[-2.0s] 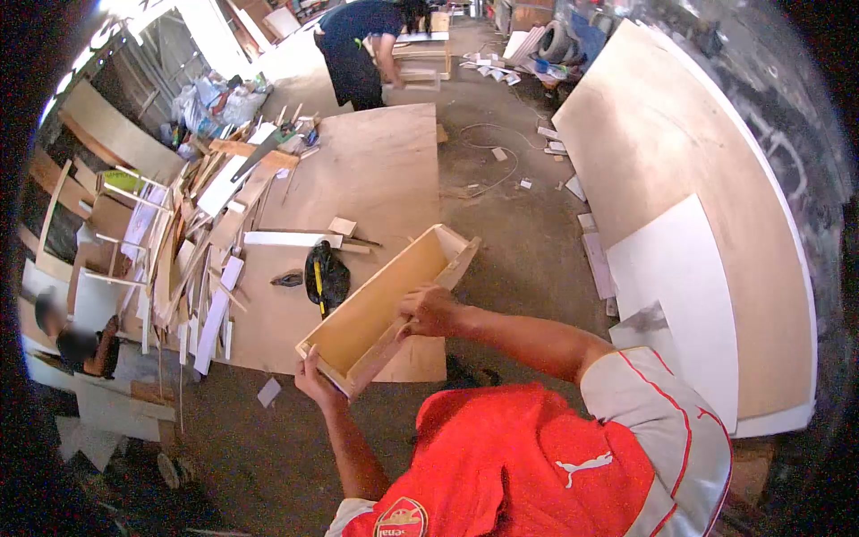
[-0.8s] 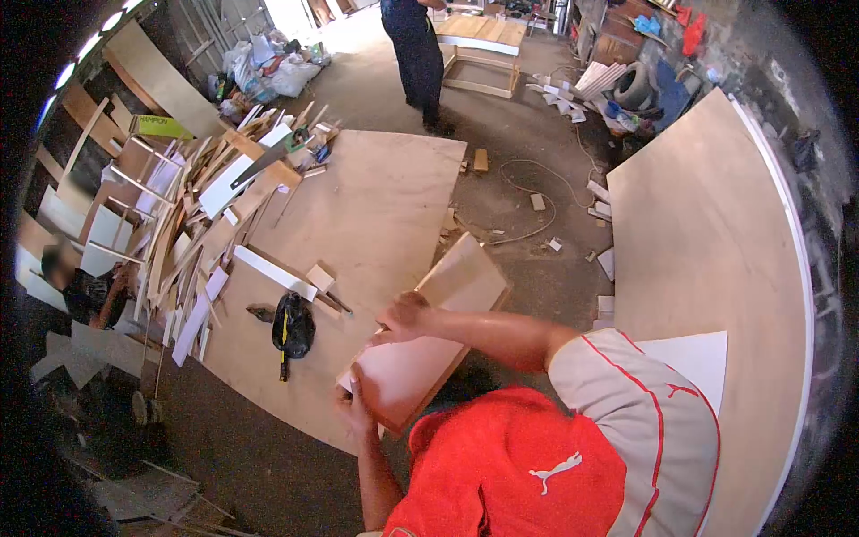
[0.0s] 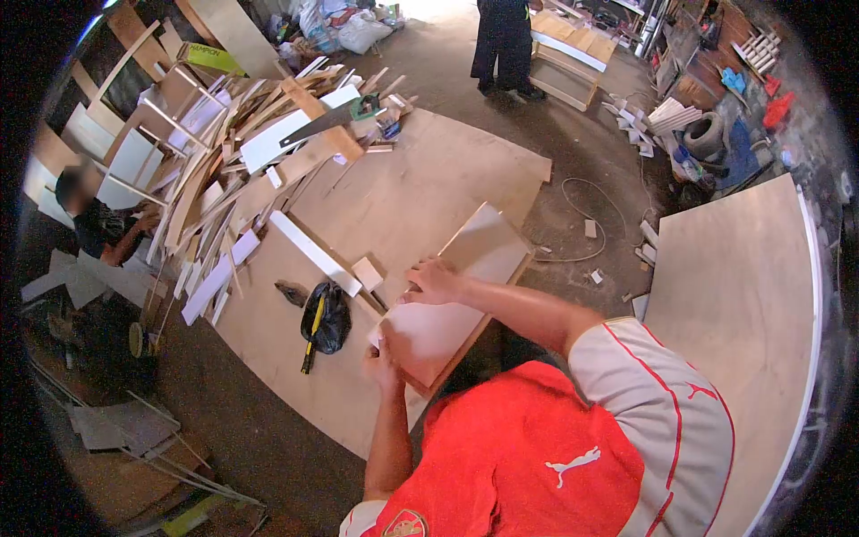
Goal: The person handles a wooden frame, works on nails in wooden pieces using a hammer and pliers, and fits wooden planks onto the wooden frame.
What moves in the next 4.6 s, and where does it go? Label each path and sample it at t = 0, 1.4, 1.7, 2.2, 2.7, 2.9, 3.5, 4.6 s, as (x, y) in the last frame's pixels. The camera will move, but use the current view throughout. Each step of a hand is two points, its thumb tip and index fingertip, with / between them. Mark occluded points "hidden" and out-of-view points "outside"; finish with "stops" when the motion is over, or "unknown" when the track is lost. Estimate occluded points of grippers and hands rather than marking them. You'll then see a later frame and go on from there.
wooden drawer frame: (450, 298) (451, 226) (432, 243) (398, 275) (380, 319) (383, 351) (385, 389) (302, 481)
left hand: (378, 333)/(389, 335) (381, 274)/(392, 284) (354, 284)/(365, 287) (297, 301)/(317, 290) (290, 372)/(308, 357) (306, 406)/(314, 392) (338, 424)/(335, 416) (278, 482)/(280, 485)
right hand: (402, 303)/(414, 280) (487, 165)/(494, 163) (471, 177)/(479, 175) (446, 202)/(452, 202) (420, 226)/(427, 224) (413, 260)/(421, 253) (484, 172)/(451, 116) (269, 443)/(291, 443)

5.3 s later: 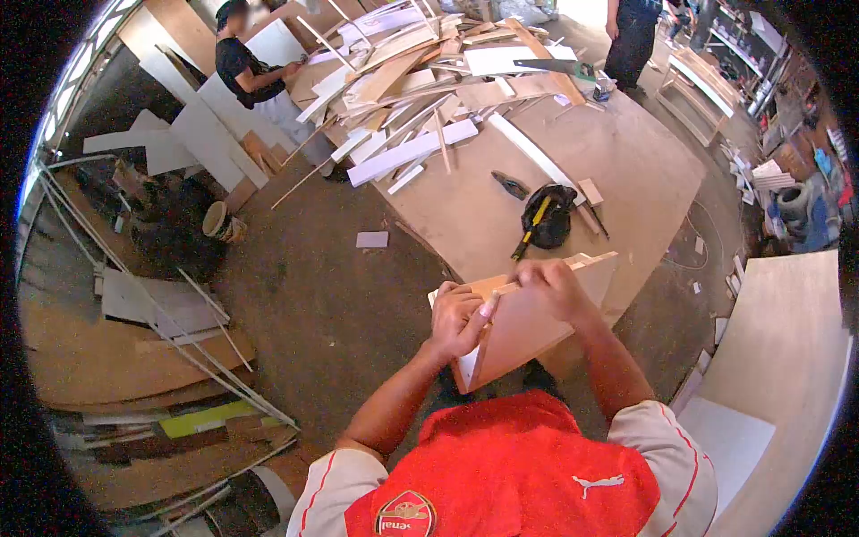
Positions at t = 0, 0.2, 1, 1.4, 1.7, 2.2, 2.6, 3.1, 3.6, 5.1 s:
wooden drawer frame: (521, 317) (496, 323) (526, 207) (527, 196) (527, 192) (514, 186) stops
short wooden slat with nails: hidden hidden hidden hidden hidden (444, 114) (444, 114) (444, 114) (444, 114) (474, 87)
long wide plywood plank: (513, 90) (513, 90) (513, 90) (513, 90) (513, 90) (513, 90) (505, 93) (534, 115) stops
left hand: (493, 305)/(484, 319) (444, 310)/(442, 316) (460, 201)/(457, 201) (462, 187)/(459, 190) (465, 185)/(460, 190) (455, 170)/(456, 171) (448, 178)/(450, 179) (449, 175)/(453, 172) (425, 154)/(421, 142) (417, 150)/(413, 135)
right hand: (521, 273)/(522, 284) (468, 272)/(482, 288) (464, 170)/(477, 181) (467, 160)/(477, 169) (468, 159)/(478, 167) (455, 145)/(465, 151) (473, 102)/(479, 110) (509, 130)/(514, 136) (446, 101)/(454, 91) (468, 104)/(488, 108)

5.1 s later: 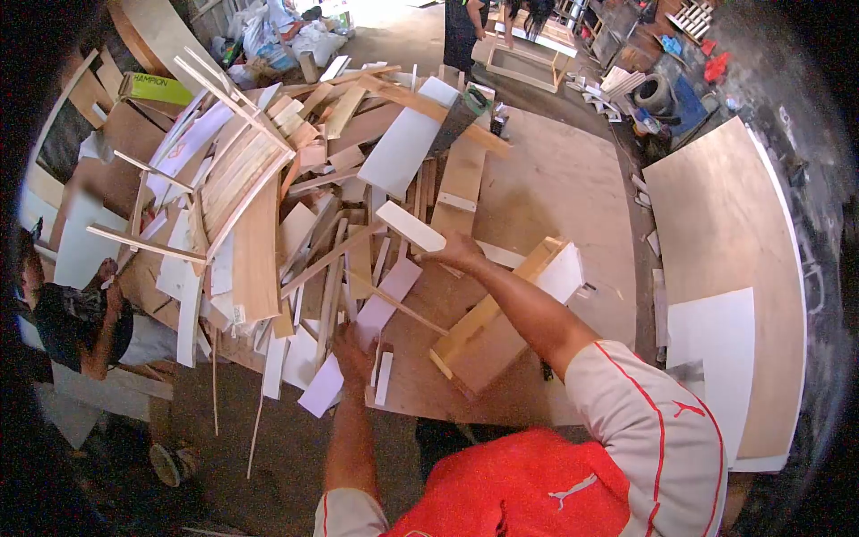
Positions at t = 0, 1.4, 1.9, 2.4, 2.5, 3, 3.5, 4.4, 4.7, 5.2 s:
short wooden slat with nails: (411, 227) (596, 422) (627, 477) (578, 410) (563, 384) (507, 366) (495, 357) (620, 437) (638, 431) (689, 305)
yellow-handled hammer: (546, 368) (546, 368) (546, 368) (546, 368) (546, 368) (557, 344) (614, 331) (653, 386) (669, 385) (695, 273)
left hand: (374, 340)/(353, 323) (607, 434)/(592, 416) (622, 452)/(625, 443) (565, 381)/(562, 377) (544, 367)/(543, 357) (482, 361)/(482, 346) (476, 354)/(475, 336) (612, 439)/(611, 428) (637, 420)/(627, 418) (689, 281)/(676, 283)
right hand: (423, 261)/(438, 243) (601, 392)/(596, 407) (643, 440)/(644, 437) (579, 371)/(574, 364) (542, 364)/(537, 362) (541, 349)/(537, 351) (608, 350)/(605, 349) (645, 391)/(637, 391) (664, 390)/(651, 383) (688, 282)/(681, 275)

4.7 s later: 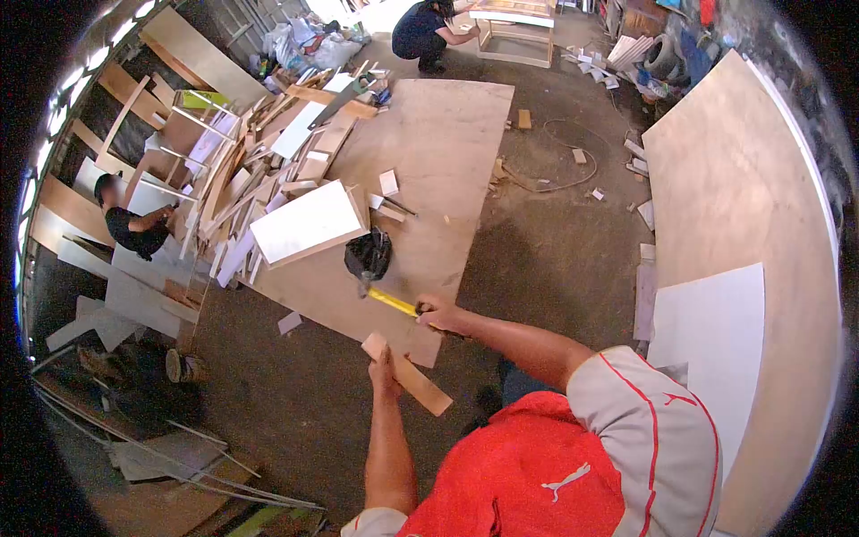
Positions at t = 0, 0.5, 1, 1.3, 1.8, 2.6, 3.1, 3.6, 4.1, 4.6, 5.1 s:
short wooden slat with nails: (408, 375) (515, 229) (524, 150) (507, 110) (485, 79) stops
yellow-handled hammer: (399, 305) (544, 201) (565, 137) (555, 114) (525, 77) (504, 72) (505, 72) (506, 69) (499, 78) (501, 76) (504, 71)
left hand: (382, 345)/(388, 345) (505, 193)/(498, 201) (532, 132)/(510, 126) (513, 101)/(495, 95) (490, 76)/(477, 76) (480, 77)/(467, 78) stops
right hand: (413, 318)/(410, 308) (541, 206)/(545, 202) (565, 138)/(567, 136) (554, 112)/(555, 111) (529, 73)/(528, 74) (510, 70)/(504, 63) (509, 71)/(503, 62) (510, 68)/(505, 59) (508, 74)/(500, 67) (508, 72)/(502, 67) (510, 69)/(502, 60)

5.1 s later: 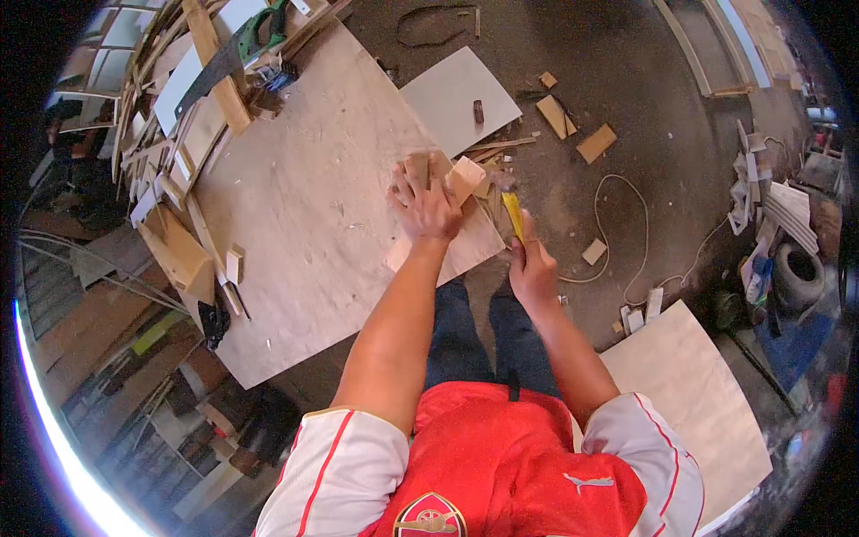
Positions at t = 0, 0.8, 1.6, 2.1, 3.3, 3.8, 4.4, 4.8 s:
wooden drawer frame: (177, 255) (177, 255) (177, 255) (177, 255) (177, 255) (155, 244) (165, 234) (165, 234)
short wooden slat with nails: (436, 212) (433, 213) (417, 220) (316, 302) (214, 365) (219, 362) (199, 354) (189, 348)
yellow-handled hammer: (514, 216) (500, 185) (527, 224) (327, 277) (271, 328) stops
left hand: (447, 183)/(432, 157) (444, 181)/(429, 155) (451, 194)/(425, 172) (282, 280)/(299, 273) (193, 351)/(206, 346) (203, 340)/(217, 342) (182, 334)/(196, 333) (174, 329)/(185, 326)
right hand: (515, 243)/(526, 209) (506, 210)/(511, 176) (522, 261)/(531, 234) (331, 313)/(320, 289) (185, 308)/(191, 293) (128, 251)/(133, 241) (163, 262)/(153, 252) (192, 262)/(183, 249)

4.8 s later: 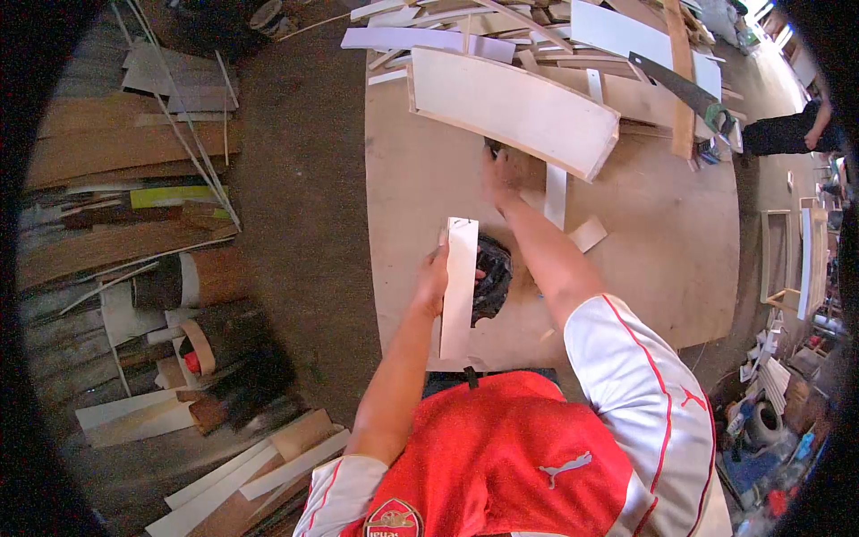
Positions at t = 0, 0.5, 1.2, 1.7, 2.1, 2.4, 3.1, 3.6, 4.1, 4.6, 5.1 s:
short wooden slat with nails: (459, 287) (447, 304) (396, 403) (414, 489) (409, 517) (379, 511) (312, 447) (368, 405) (375, 367) (391, 301) (411, 279)
dark pliers: (494, 150) (505, 238) (421, 417) (442, 497) (428, 533) (396, 527) (324, 467) (390, 459) (412, 398) (409, 368) (428, 363)
left hand: (445, 239)/(472, 250) (438, 256)/(462, 262) (405, 383)/(423, 379) (437, 490)/(442, 487) (429, 521)/(432, 520) (396, 517)/(401, 516) (324, 448)/(334, 448) (407, 406)/(407, 409) (423, 374)/(410, 367) (437, 320)/(420, 310) (456, 318)/(446, 298)
right hand: (485, 170)/(491, 146) (496, 248)/(508, 251) (428, 418)/(422, 413) (452, 500)/(442, 490) outside/(427, 526) (402, 534)/(397, 520) (315, 462)/(319, 455) (374, 455)/(384, 448) (393, 392)/(401, 385) (390, 364)/(405, 356) (408, 366)/(418, 360)

